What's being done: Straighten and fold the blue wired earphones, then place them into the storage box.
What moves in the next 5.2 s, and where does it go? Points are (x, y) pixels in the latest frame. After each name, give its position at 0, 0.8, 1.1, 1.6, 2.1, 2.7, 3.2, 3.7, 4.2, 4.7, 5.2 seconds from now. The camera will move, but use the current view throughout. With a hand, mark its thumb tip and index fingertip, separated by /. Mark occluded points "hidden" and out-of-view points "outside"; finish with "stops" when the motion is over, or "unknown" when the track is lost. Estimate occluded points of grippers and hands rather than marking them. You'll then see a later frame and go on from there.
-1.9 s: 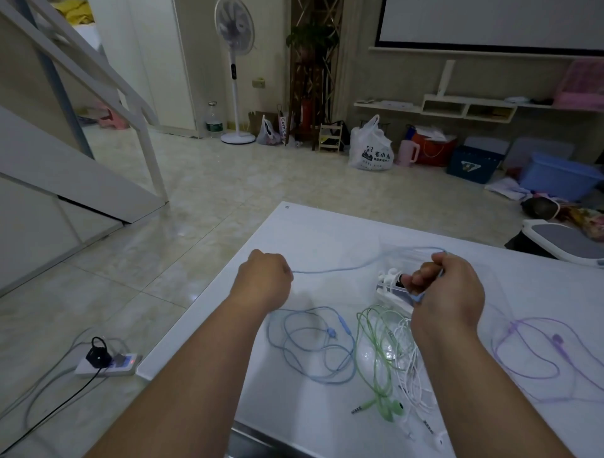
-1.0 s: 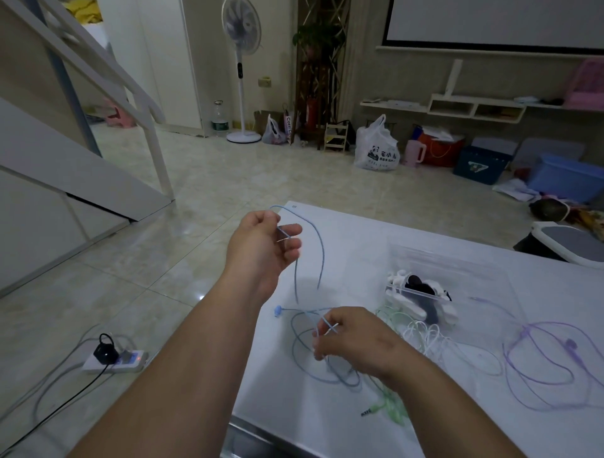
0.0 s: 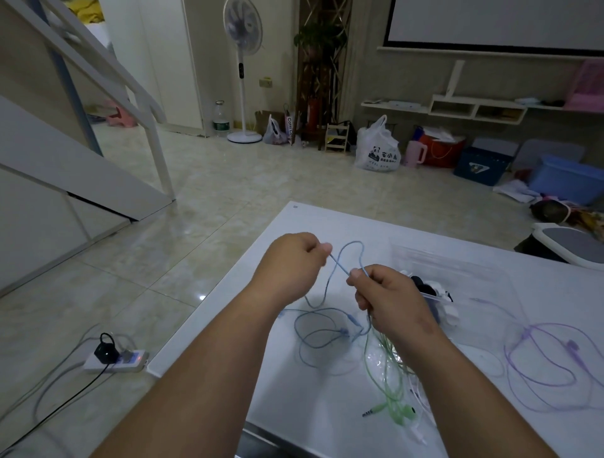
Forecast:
blue wired earphones: (328, 307) (330, 302) (326, 309) (330, 306) (321, 300) (330, 313) (322, 305) (320, 297) (332, 305) (331, 301) (329, 294)
left hand: (327, 241)/(324, 265) (287, 244)/(302, 226) (315, 250)/(326, 221) (308, 217)/(307, 235) (279, 225)/(276, 230) (326, 238)/(329, 253) (307, 219)/(298, 235) (254, 202)/(258, 220) (309, 237)/(324, 192) (336, 259)/(353, 241) (321, 232)/(321, 235)
right hand: (354, 266)/(349, 287) (357, 268)/(355, 285) (357, 267)/(353, 284) (356, 292)/(350, 292) (362, 268)/(358, 276) (355, 269)/(354, 280) (362, 282)/(357, 287) (369, 278)/(364, 292) (358, 265)/(351, 276) (357, 267)/(350, 276) (360, 277)/(355, 286)

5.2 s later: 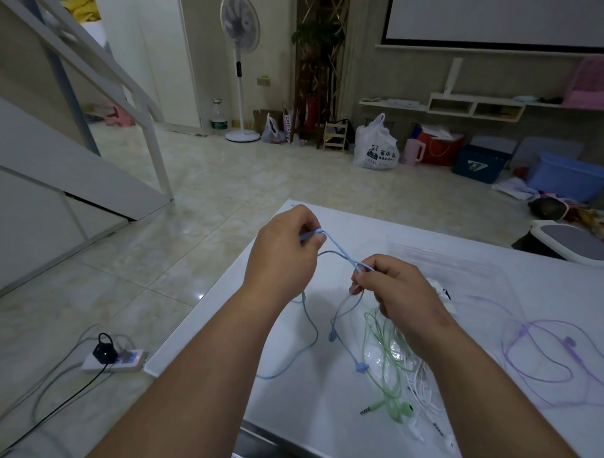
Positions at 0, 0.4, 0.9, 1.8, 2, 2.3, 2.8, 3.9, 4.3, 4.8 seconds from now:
blue wired earphones: (326, 293) (323, 275) (316, 271) (318, 306) (323, 289) (331, 256) (353, 257) (339, 266) (326, 267) (324, 266)
left hand: (318, 230)/(318, 233) (281, 216)/(290, 215) (252, 223)/(264, 213) (349, 285)/(335, 283) (328, 263)/(318, 267) (300, 249)/(303, 252) (294, 265)/(280, 271) (329, 252)/(325, 252) (296, 204)/(307, 219) (280, 204)/(279, 220)
right hand: (357, 275)/(352, 284) (368, 276)/(354, 278) (360, 281)/(361, 303) (363, 254)/(360, 276) (375, 246)/(366, 269) (392, 246)/(384, 271) (432, 247)/(422, 251) (358, 272)/(360, 267) (339, 291)/(341, 303) (349, 327)/(366, 332)

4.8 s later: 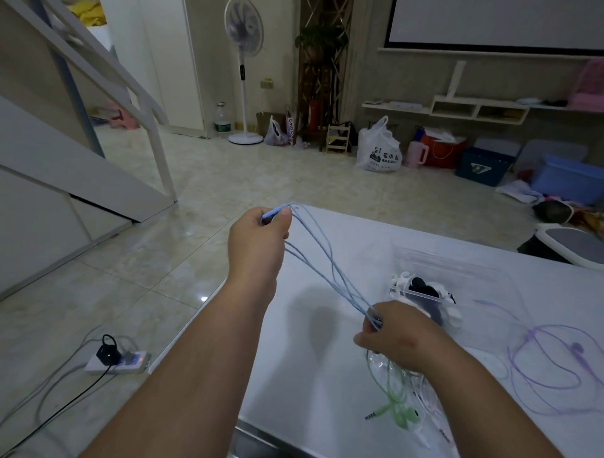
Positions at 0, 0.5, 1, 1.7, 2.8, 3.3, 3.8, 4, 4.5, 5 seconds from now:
blue wired earphones: (328, 269) (318, 262) (313, 261) (319, 282) (330, 303) (339, 304) (353, 289) (355, 283) (370, 276) (369, 285)
left hand: (285, 207)/(284, 223) (258, 203)/(259, 218) (246, 182)/(262, 186) (249, 201)/(270, 226) (326, 259)/(313, 267) (335, 274)/(322, 281) (350, 263)/(354, 272) (353, 258)/(360, 264) (342, 255)/(342, 260) (338, 271)/(343, 274)
right hand: (353, 330)/(371, 336) (356, 300)/(368, 309) (347, 292)/(359, 322) (350, 296)/(368, 313) (363, 261)/(356, 275) (358, 263)/(346, 270) (381, 267)/(380, 273) (386, 270)/(387, 276) (408, 268)/(404, 277) (406, 263)/(402, 267)

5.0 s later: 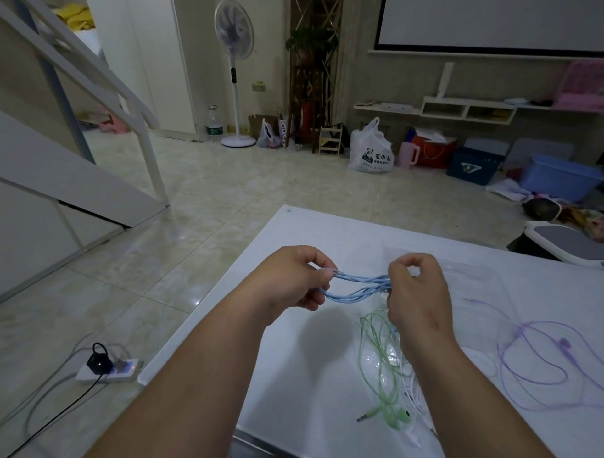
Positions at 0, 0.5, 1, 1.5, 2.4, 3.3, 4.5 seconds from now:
blue wired earphones: (359, 287) (336, 282) (333, 293) (338, 280) (384, 272) (405, 323) (395, 362)
left hand: (328, 274)/(333, 276) (304, 264)/(311, 255) (306, 265)/(319, 259) (300, 258)/(301, 252) (353, 258)/(388, 260) (364, 291)/(379, 289) (362, 333)/(352, 322)
right hand: (395, 264)/(391, 268) (360, 273)/(345, 291) (338, 317)/(340, 339) (349, 285)/(344, 314) (369, 283)/(362, 303) (422, 313)/(404, 302) (484, 318)/(466, 303)

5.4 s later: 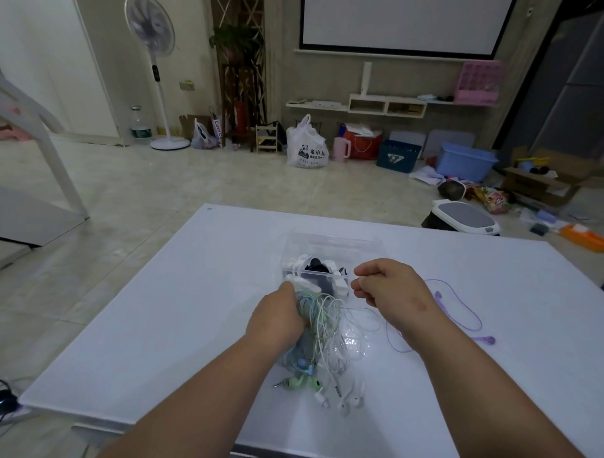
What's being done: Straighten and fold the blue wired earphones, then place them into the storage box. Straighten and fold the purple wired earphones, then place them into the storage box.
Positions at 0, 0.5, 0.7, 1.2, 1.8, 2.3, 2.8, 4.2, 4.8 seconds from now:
blue wired earphones: (302, 335) (281, 334) stops
purple wired earphones: (445, 312) (445, 312) (445, 312) (445, 312) (437, 321) (449, 312) (414, 295) (218, 213) (204, 288)
left hand: (299, 310)/(294, 302) (277, 291)/(287, 289) (304, 276)/(316, 277) (388, 315)/(403, 297) (392, 332)/(406, 313) (423, 323)/(424, 319) (432, 310)/(409, 269) (200, 175)/(203, 196) (197, 280)/(191, 275)
right hand: (362, 283)/(353, 273) (376, 284)/(367, 275) (399, 288)/(385, 280) (411, 352)/(421, 286) (427, 337)/(432, 338) (458, 262)/(454, 270) (423, 243)/(423, 250) (262, 260)/(257, 220) (218, 305)/(205, 298)

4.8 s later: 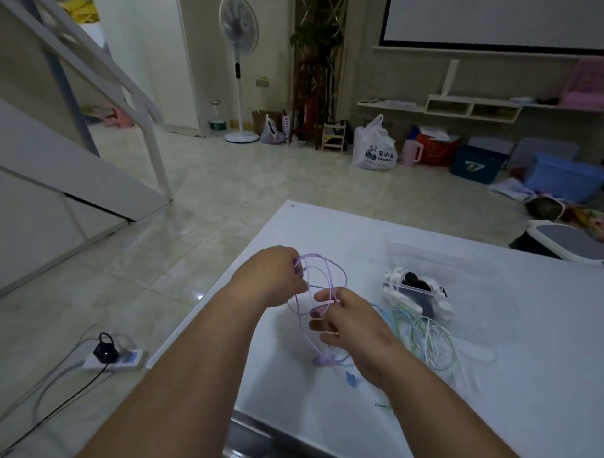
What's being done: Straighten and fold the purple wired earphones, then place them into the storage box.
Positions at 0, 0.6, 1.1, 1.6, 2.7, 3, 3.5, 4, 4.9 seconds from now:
purple wired earphones: (319, 293) (317, 288) (295, 290) (306, 295) (331, 305) (325, 279) (342, 261) (320, 278) (323, 305)
left hand: (304, 281)/(296, 275) (295, 245)/(290, 243) (266, 224)/(259, 244) (302, 235)/(304, 247) (309, 317)/(313, 315) (281, 270)/(278, 273) (303, 216)/(310, 225) (289, 194)/(298, 207) (299, 230)/(297, 231)
right hand: (324, 311)/(312, 302) (359, 283)/(356, 264) (365, 266)/(359, 278) (329, 297)/(334, 286) (383, 265)/(384, 267) (422, 262)/(417, 269) (372, 263)/(380, 274) (333, 293)/(318, 302) (342, 275)/(342, 294)

